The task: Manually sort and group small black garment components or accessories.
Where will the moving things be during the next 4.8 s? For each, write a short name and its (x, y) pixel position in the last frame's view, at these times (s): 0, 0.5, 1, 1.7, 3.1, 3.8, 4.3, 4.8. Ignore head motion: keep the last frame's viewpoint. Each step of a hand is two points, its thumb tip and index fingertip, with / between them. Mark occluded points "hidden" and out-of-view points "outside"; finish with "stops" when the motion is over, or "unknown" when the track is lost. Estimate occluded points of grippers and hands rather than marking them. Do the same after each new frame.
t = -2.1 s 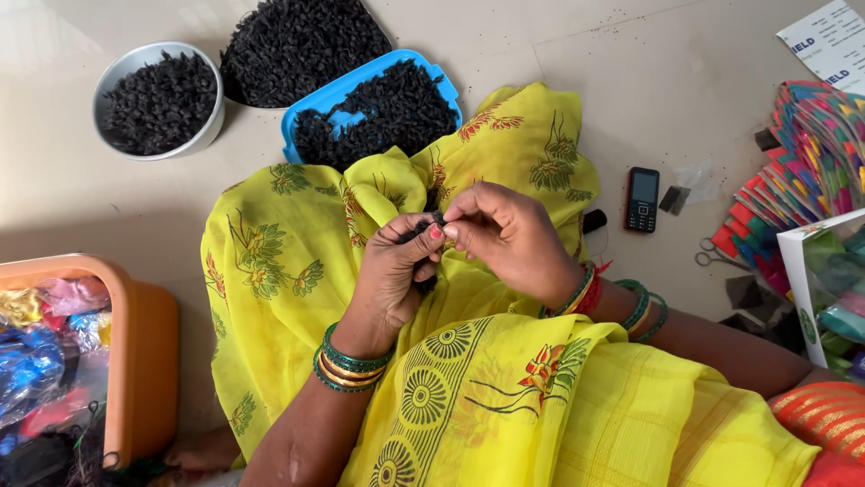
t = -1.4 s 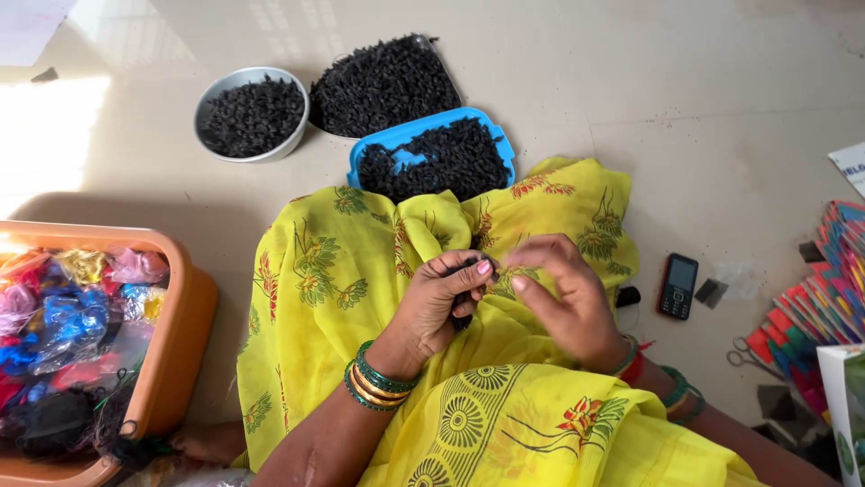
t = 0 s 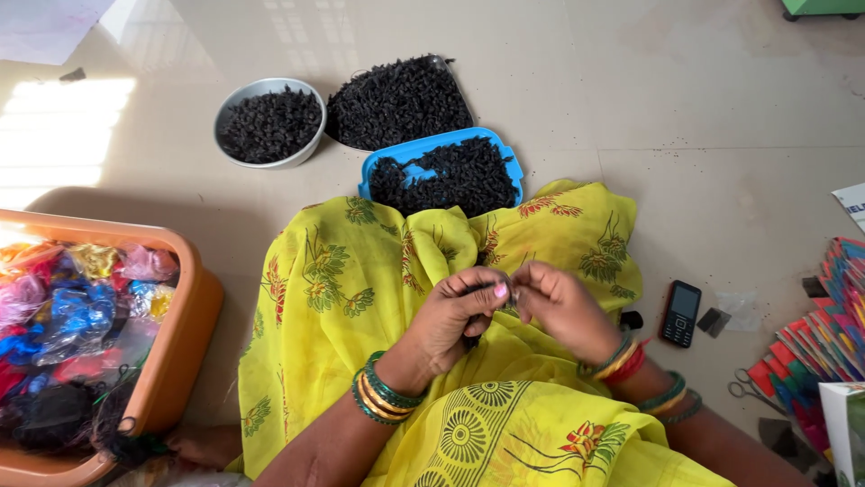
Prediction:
black fabric bud garland: (476, 304) (478, 310) (468, 304) (456, 294) (458, 301) (480, 329) (493, 344) (498, 339)
small cluster of black fabric buds: hidden hidden hidden hidden hidden (470, 278) (467, 237) (528, 254)
left hand: (497, 289)/(499, 284) (513, 324)/(514, 320) (494, 296)/(488, 292) (465, 269)/(469, 262) (473, 280)/(473, 276) (498, 349)/(496, 340) (503, 363)/(503, 351) (511, 359)/(513, 354)
right hand: (515, 293)/(510, 294) (583, 272)/(566, 233) (535, 308)/(522, 236) (604, 274)/(612, 210) (527, 332)/(502, 285) (664, 276)/(646, 252) (462, 273)/(457, 266) (521, 265)/(521, 252)

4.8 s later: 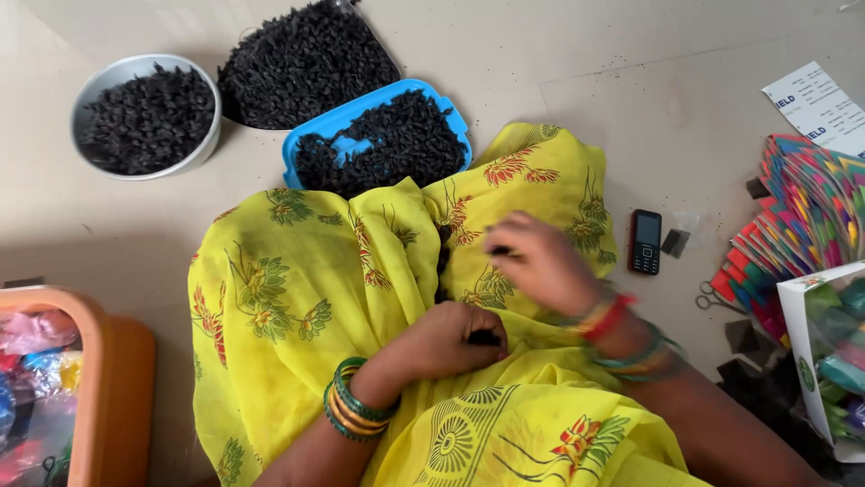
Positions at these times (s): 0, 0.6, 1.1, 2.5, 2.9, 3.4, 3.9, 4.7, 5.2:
black fabric bud garland: (482, 338) (452, 310) (454, 304) (468, 294) (463, 290) (469, 307) (463, 309) (443, 301) (454, 301)
small cluster of black fabric buds: (500, 250) (559, 259) hidden hidden (554, 266) stops
left hand: (499, 357)/(500, 351) (482, 280)/(478, 278) (474, 268)/(474, 265) (499, 288)/(494, 280) (483, 274)/(481, 268) (499, 306)/(499, 298) (488, 297)/(479, 293) (460, 276)/(460, 267) (476, 296)/(464, 279)
right hand: (493, 259)/(491, 247) (565, 257)/(559, 245) (523, 276)/(511, 264) (525, 252)/(522, 255) (502, 309)/(501, 313) (573, 267)/(558, 248) (514, 329)/(503, 247) (653, 268)/(647, 250) (631, 289)/(602, 249)

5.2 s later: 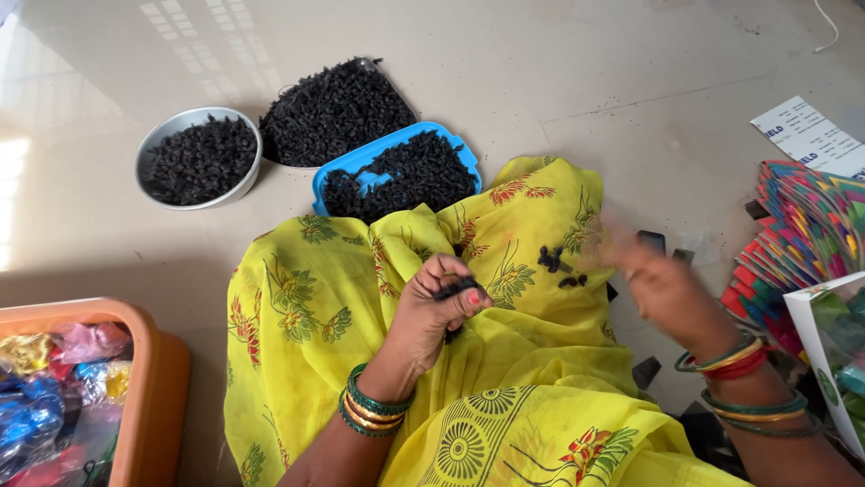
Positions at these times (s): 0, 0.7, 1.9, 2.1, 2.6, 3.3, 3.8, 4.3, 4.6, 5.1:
black fabric bud garland: (456, 298) (450, 300) (447, 311) (448, 313) (453, 315) (454, 304) (459, 286) (459, 285) (476, 310) (458, 301)
small black fabric bud: (568, 281) (568, 281) (557, 278) (549, 274) (521, 259) (489, 289) hidden hidden hidden hidden
left hand: (477, 292)/(465, 276) (465, 280)/(455, 268) (469, 283)/(468, 282) (469, 282)/(467, 277) (469, 278)/(469, 276) (475, 284)/(477, 282) (484, 277)/(483, 273) (486, 280)/(485, 275) (508, 312)/(507, 309) (483, 293)/(473, 284)
right hand: (628, 282)/(597, 243) (522, 334)/(472, 287) (556, 285)/(553, 277) (556, 282)/(557, 276) (536, 262)/(526, 254) (492, 294)/(492, 280) (518, 304)/(512, 306) (519, 288)/(518, 295) (519, 276)/(517, 282) (581, 357)/(551, 353)

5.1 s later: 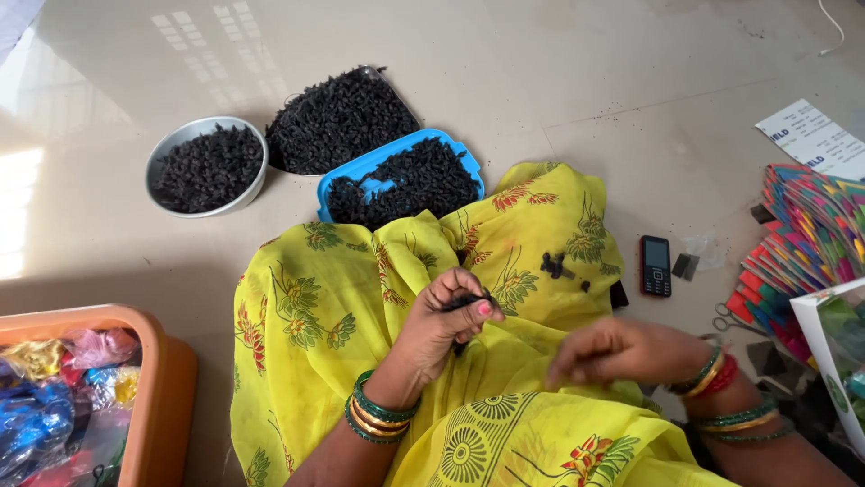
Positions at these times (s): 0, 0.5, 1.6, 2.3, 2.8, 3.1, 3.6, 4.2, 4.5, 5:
black fabric bud garland: (462, 311) (461, 307) (469, 310) (445, 312) (458, 308) (442, 311) (469, 316) (467, 312) (465, 300) (475, 308)
small black fabric bud: (585, 285) (585, 285) (585, 285) (585, 285) (585, 285) (589, 275) (516, 285) (500, 307) (499, 301) hidden
left hand: (488, 303)/(477, 294) (487, 300)/(482, 295) (495, 312)/(490, 301) (458, 283)/(458, 277) (488, 303)/(488, 301) (450, 272)/(450, 266) (488, 293)/(492, 289) (488, 296)/(486, 294) (490, 291)/(489, 293) (505, 306)/(501, 300)
right hand: (588, 367)/(558, 363) (519, 341)/(489, 281) (513, 339)/(501, 253) (667, 286)/(651, 267) (618, 286)/(597, 272) (591, 284)/(585, 271) (520, 298)/(524, 284) (521, 302)/(510, 280) (543, 287)/(539, 293) (537, 266)/(533, 274)

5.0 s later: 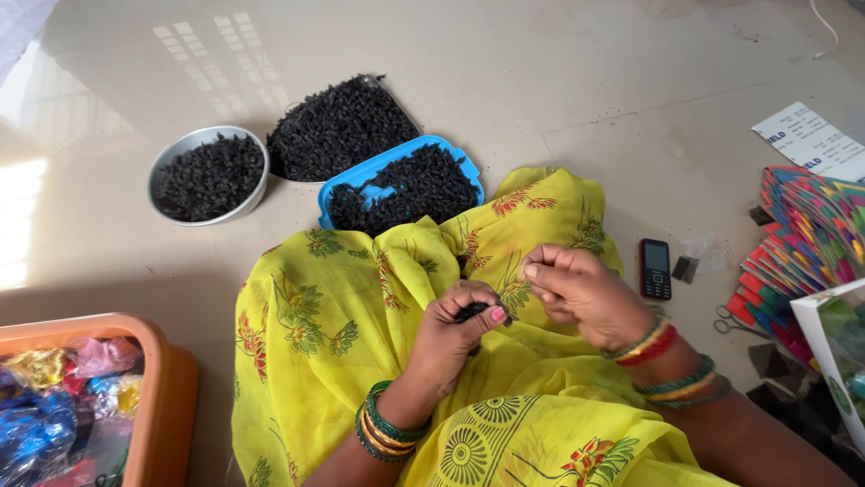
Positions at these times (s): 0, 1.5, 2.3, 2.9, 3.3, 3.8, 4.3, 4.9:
black fabric bud garland: (470, 314) (457, 327) (446, 319) (452, 322) (448, 326) (458, 317) (454, 325) (462, 322)
left hand: (501, 312)/(496, 306) (470, 300)/(463, 298) (446, 293)/(443, 288) (451, 294)/(450, 281) (453, 289)/(457, 280) (487, 314)/(482, 314) (478, 302)/(476, 300) (490, 311)/(489, 306)
right hand: (532, 271)/(528, 279) (517, 354)/(481, 301) (610, 394)/(574, 409) (515, 344)/(460, 319) (646, 290)/(635, 268) (600, 281)/(602, 271) (557, 276)/(565, 263) (506, 322)/(503, 312)

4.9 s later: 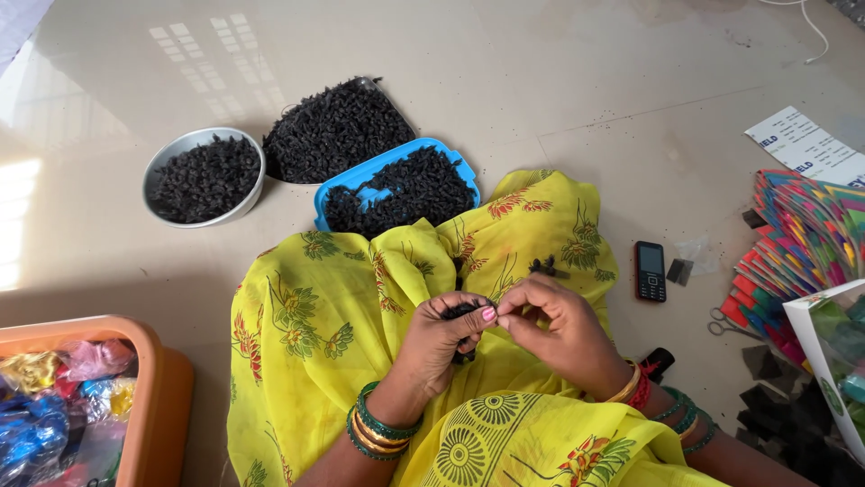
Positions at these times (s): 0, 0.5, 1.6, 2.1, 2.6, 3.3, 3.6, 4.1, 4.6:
black fabric bud garland: (461, 323) (466, 316) (480, 343) (460, 327) (459, 327) (453, 323) (450, 325) (454, 329) (450, 333)
left hand: (489, 313)/(487, 308) (498, 319)/(491, 318) (508, 348)/(508, 344) (487, 312)/(484, 298) (488, 319)/(485, 315) (469, 302)/(469, 295) (471, 307)/(471, 297) (483, 323)/(478, 314) (467, 305)/(468, 303)
right hand: (504, 323)/(501, 314) (543, 301)/(537, 304) (517, 307)/(514, 310) (544, 342)/(519, 322) (506, 344)/(493, 259) (588, 305)/(589, 231) (605, 352)/(560, 337) (502, 348)/(483, 274) (529, 346)/(499, 309)

